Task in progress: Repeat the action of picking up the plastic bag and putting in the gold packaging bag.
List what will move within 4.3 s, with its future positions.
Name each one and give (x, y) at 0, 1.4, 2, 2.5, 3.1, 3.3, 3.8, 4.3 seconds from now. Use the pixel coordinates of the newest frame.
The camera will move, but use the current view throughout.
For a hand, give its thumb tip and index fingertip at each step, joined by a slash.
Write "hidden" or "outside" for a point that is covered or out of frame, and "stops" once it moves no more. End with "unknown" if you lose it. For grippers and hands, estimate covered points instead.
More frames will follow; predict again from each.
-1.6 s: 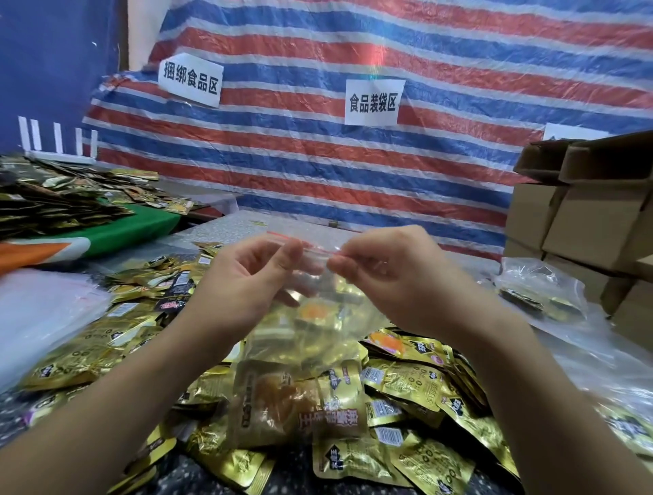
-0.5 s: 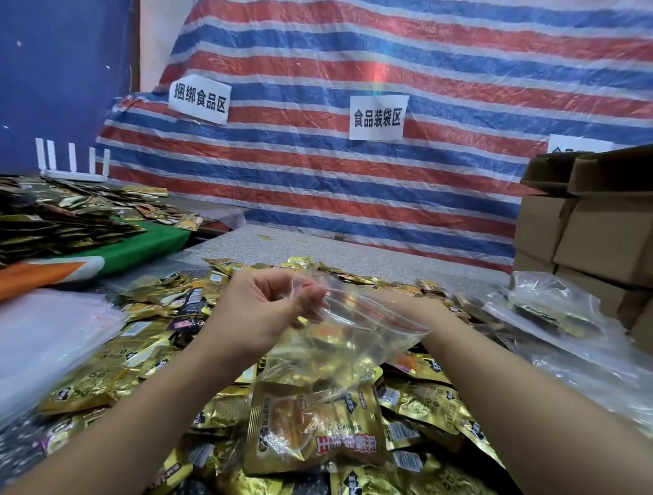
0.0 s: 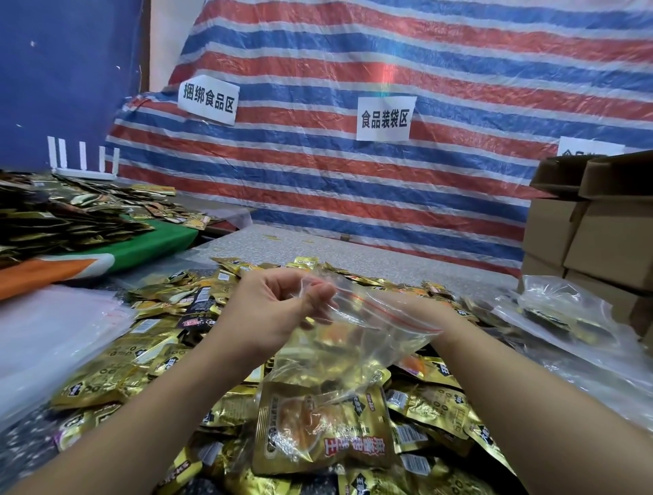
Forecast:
clear zip plastic bag: (337, 367) (341, 371) (338, 376) (332, 381) (333, 387) (332, 388) (333, 399) (334, 407)
gold snack packet bundle with orange picture: hidden (452, 202) (399, 243) (369, 289) (377, 316) (370, 306) (384, 338) (373, 342)
left hand: (333, 290)/(340, 292) (331, 285)/(338, 286) (328, 284)/(334, 295) (310, 268)/(330, 301) (324, 269)/(344, 312) (312, 266)/(342, 306) (322, 275)/(345, 323) (329, 282)/(349, 333)
right hand: (380, 298)/(378, 301) (468, 204)/(436, 196) (401, 259)/(392, 233) (374, 303)/(360, 277) (383, 330)/(369, 311) (371, 321)/(357, 227) (382, 314)/(348, 268) (357, 331)/(339, 268)

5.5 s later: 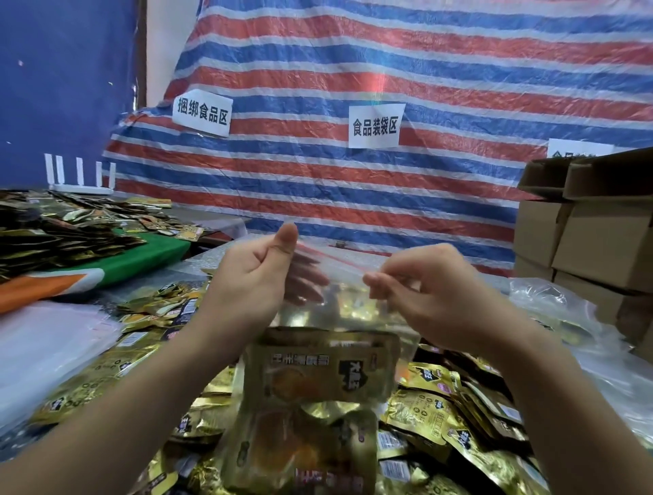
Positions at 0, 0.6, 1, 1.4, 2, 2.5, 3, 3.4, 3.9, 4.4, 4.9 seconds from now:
clear zip plastic bag: (321, 352) (372, 325) (375, 332) (394, 326) (402, 334) (406, 339) (409, 340) (407, 344) (405, 342) (402, 342) (370, 318)
gold snack packet bundle with orange picture: (321, 369) (350, 373) (347, 378) (366, 385) (372, 399) (380, 404) (384, 404) (380, 407) (379, 405) (377, 405) (343, 370)
left hand: (290, 224)/(318, 269) (356, 203)/(351, 252) (377, 203)/(376, 256) (384, 216)/(384, 241) (387, 222)/(396, 249) (390, 233)/(397, 253) (393, 231)/(395, 251) (393, 235)/(396, 252) (392, 238)/(395, 252) (389, 233)/(393, 249) (356, 198)/(363, 219)
right hand: (363, 279)/(372, 308) (410, 249)/(441, 275) (383, 237)/(385, 257) (403, 227)/(408, 256) (398, 231)/(403, 256) (390, 238)/(401, 258) (395, 230)/(399, 250) (391, 233)/(398, 254) (391, 242)/(396, 265) (390, 241)/(399, 263) (399, 240)/(411, 266)

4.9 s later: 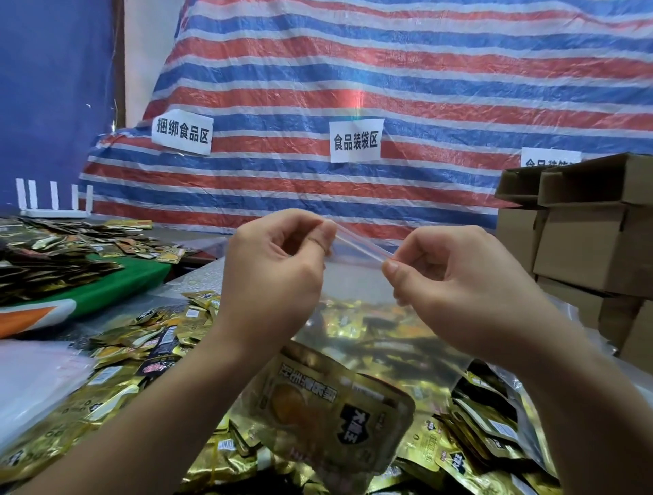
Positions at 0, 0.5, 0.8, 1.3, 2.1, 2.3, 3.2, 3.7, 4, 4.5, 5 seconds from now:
clear zip plastic bag: (349, 352) (318, 332) (302, 320) (300, 331) (336, 383) (417, 281) (514, 317) (527, 327) stops
gold snack packet bundle with orange picture: (326, 403) (291, 381) (276, 363) (269, 373) (321, 397) (387, 284) hidden hidden hidden hidden hidden
left hand: (333, 219)/(341, 240) (280, 204)/(292, 219) (259, 194)/(270, 206) (261, 200)/(273, 212) (347, 264)/(352, 254) (334, 250)/(338, 243) (350, 270)/(362, 279) (351, 274)/(361, 296) (355, 270)/(354, 313) (274, 270)/(266, 303) (57, 352)/(6, 349)
right hand: (380, 260)/(392, 287) (379, 265)/(392, 289) (376, 267)/(391, 293) (371, 273)/(382, 293) (334, 351)/(335, 359) (418, 279)/(412, 282) (449, 304)/(442, 314) (458, 279)/(455, 272) (393, 269)/(381, 303) (373, 267)/(374, 317) (358, 267)/(366, 318)

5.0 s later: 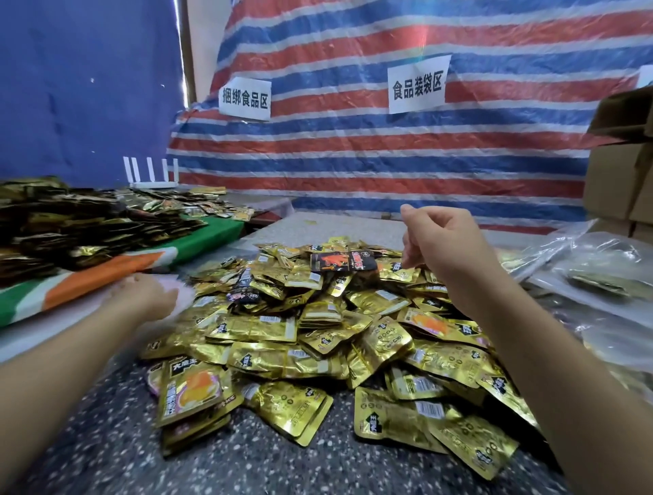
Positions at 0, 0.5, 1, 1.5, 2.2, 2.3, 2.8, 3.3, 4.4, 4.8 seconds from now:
clear zip plastic bag: (122, 311) (167, 297) (376, 198) (448, 277) (439, 285) (440, 284) (452, 278) (447, 281) (430, 250) (450, 276)
left hand: (171, 282)/(139, 279) (154, 281)/(155, 285) (362, 208)/(378, 196) (425, 221)/(445, 196) (419, 208)/(414, 222) (422, 221)/(413, 231) (431, 258)/(401, 263) (430, 255)/(396, 260) (373, 218)/(365, 246) (418, 205)/(412, 210)
right hand: (402, 205)/(408, 249) (400, 209)/(401, 255) (416, 203)/(409, 241) (463, 175)/(447, 207) (432, 206)/(422, 226) (424, 207)/(417, 226) (417, 249)/(407, 258) (412, 250)/(404, 263) (467, 220)/(467, 241) (447, 223)/(451, 247)

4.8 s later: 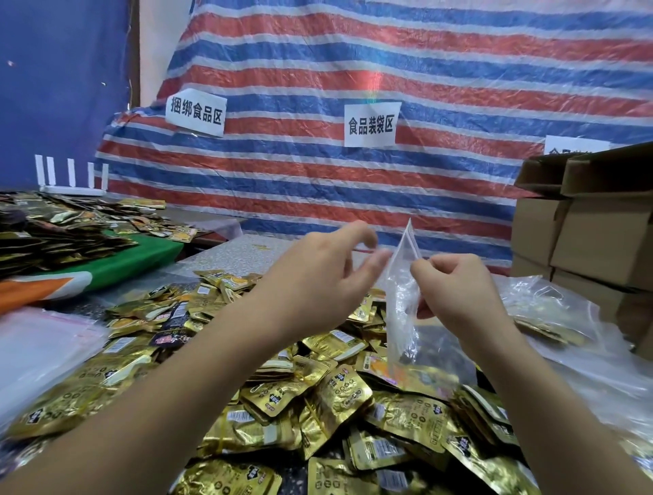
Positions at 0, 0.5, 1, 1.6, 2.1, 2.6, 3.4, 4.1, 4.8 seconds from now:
clear zip plastic bag: (418, 327) (411, 332) (410, 307) (351, 368) (342, 364) (357, 369) (371, 377) (374, 377) (366, 374)
dark gold snack packet bundle: hidden hidden hidden hidden hidden hidden (441, 223) (388, 281) (412, 301)
left hand: (390, 251)/(381, 254) (389, 313)/(398, 306) (386, 273)/(370, 286) (345, 250)/(308, 291) (338, 274)/(306, 305) (340, 293)/(328, 314) (348, 292)/(346, 311) (348, 266)/(358, 288) (356, 258)/(365, 278)
right hand: (413, 266)/(416, 293) (406, 278)/(401, 301) (441, 230)/(427, 269) (430, 267)/(420, 280) (382, 308)/(367, 287) (379, 297)/(378, 297) (450, 210)/(435, 197) (394, 289)/(372, 272) (408, 292)/(395, 287)

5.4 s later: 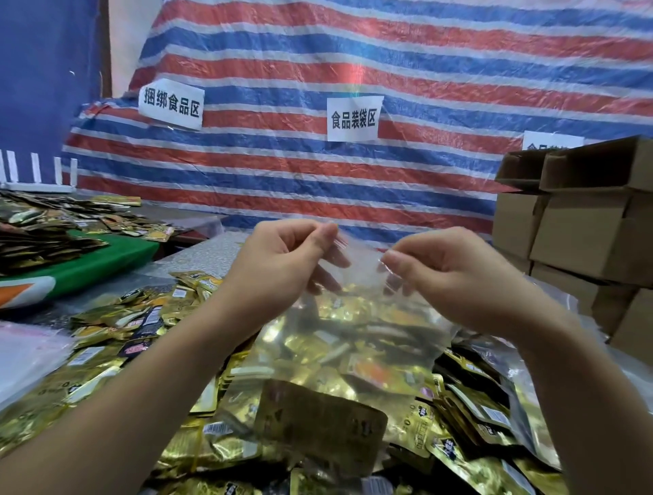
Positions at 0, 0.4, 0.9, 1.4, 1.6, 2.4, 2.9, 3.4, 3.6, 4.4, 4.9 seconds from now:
clear zip plastic bag: (342, 352) (336, 357) (351, 371) (338, 354) (327, 350) (327, 352) (332, 351) (344, 356) (344, 360) (326, 364) (324, 380)
dark gold snack packet bundle: (321, 427) (326, 426) (325, 434) (317, 426) (313, 424) (313, 427) (315, 429) (320, 427) (323, 431) (316, 430) (327, 441)
gold snack packet bundle with orange picture and pink mark: hidden hidden hidden hidden hidden hidden (350, 287) (458, 214) (435, 211) (380, 286) (369, 340)
left hand: (333, 223)/(346, 249) (329, 238)/(336, 264) (325, 269)/(333, 294) (320, 258)/(324, 279) (317, 253)/(321, 278) (318, 251)/(323, 278) (323, 253)/(324, 283) (330, 261)/(326, 282) (329, 262)/(326, 284) (324, 249)/(331, 276) (359, 269)/(346, 302)
right hand: (382, 256)/(378, 283) (378, 276)/(371, 272) (421, 254)/(420, 261) (326, 314)/(328, 290) (305, 324)/(297, 292) (326, 329)/(330, 327) (349, 279)/(357, 295) (461, 211)/(437, 201) (437, 217)/(423, 201) (380, 295)/(364, 276) (367, 335)/(373, 338)

